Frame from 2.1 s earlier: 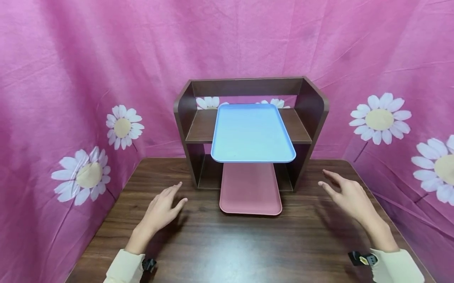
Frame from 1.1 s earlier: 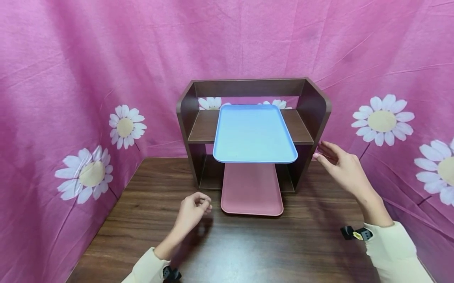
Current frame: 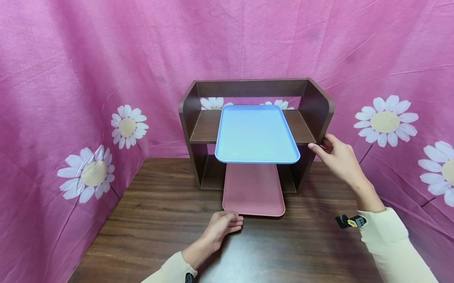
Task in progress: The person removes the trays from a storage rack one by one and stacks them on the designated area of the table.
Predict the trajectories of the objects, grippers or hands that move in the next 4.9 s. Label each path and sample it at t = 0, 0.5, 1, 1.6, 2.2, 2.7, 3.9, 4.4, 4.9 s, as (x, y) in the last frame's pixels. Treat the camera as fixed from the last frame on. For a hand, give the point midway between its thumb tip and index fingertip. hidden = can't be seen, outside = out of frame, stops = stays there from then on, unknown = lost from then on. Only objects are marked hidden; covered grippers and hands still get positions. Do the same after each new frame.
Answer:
left hand: (243, 219) (245, 220) (246, 214) (243, 208) (238, 207) (237, 206) (226, 197) (220, 194) (215, 193)

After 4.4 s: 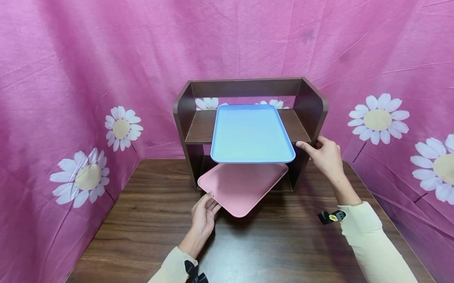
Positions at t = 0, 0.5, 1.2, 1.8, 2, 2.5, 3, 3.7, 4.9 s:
pink plastic tray: (245, 181) (245, 182) (242, 184) (243, 188) (243, 189) (246, 194) (248, 200) (247, 207) (247, 221)
left hand: (217, 195) (212, 194) (205, 193) (202, 193) (201, 194) (202, 195) (201, 198) (198, 202) (202, 212)

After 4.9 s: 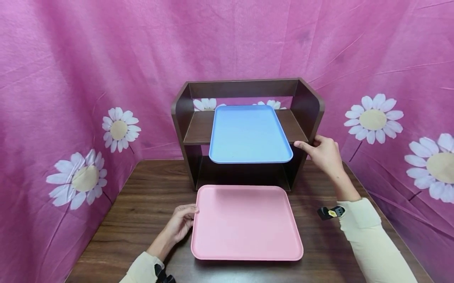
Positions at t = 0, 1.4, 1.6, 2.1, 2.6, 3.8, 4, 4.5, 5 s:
left hand: (201, 213) (206, 218) (207, 219) (206, 221) (206, 223) (209, 206) (213, 202) (224, 193) (237, 182)

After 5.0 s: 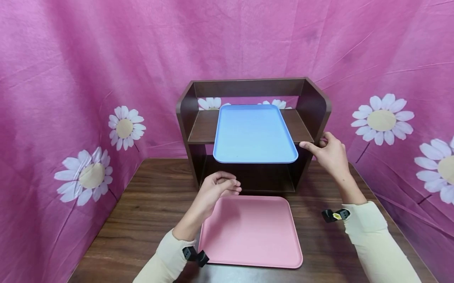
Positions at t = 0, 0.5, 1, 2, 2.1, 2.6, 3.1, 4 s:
left hand: (241, 182) (248, 170) (253, 162) (247, 156) (245, 156) (239, 156) (233, 160) (228, 161)

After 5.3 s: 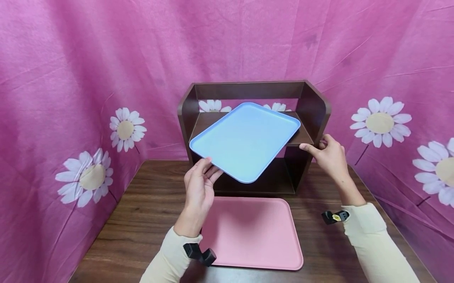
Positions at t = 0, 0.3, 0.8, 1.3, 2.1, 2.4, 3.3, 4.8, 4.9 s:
blue plastic tray: (247, 139) (247, 140) (247, 139) (248, 141) (251, 149) (253, 151) (256, 167) (255, 194) (255, 196)
left hand: (215, 160) (212, 158) (208, 155) (203, 153) (197, 157) (196, 158) (194, 165) (197, 185) (198, 186)
right hand: (315, 144) (315, 144) (315, 144) (315, 143) (326, 147) (325, 145) (319, 143) (315, 143) (315, 143)

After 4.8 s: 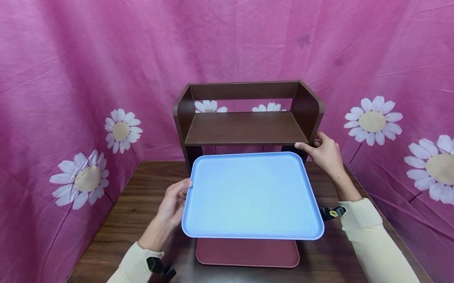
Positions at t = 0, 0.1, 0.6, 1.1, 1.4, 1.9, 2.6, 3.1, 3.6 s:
blue plastic tray: (251, 193) (251, 195) (250, 203) (247, 208) (247, 211) (246, 217) (246, 224) (247, 227) (246, 228)
left hand: (194, 185) (194, 186) (197, 192) (197, 198) (199, 201) (201, 208) (201, 214) (205, 218) (206, 218)

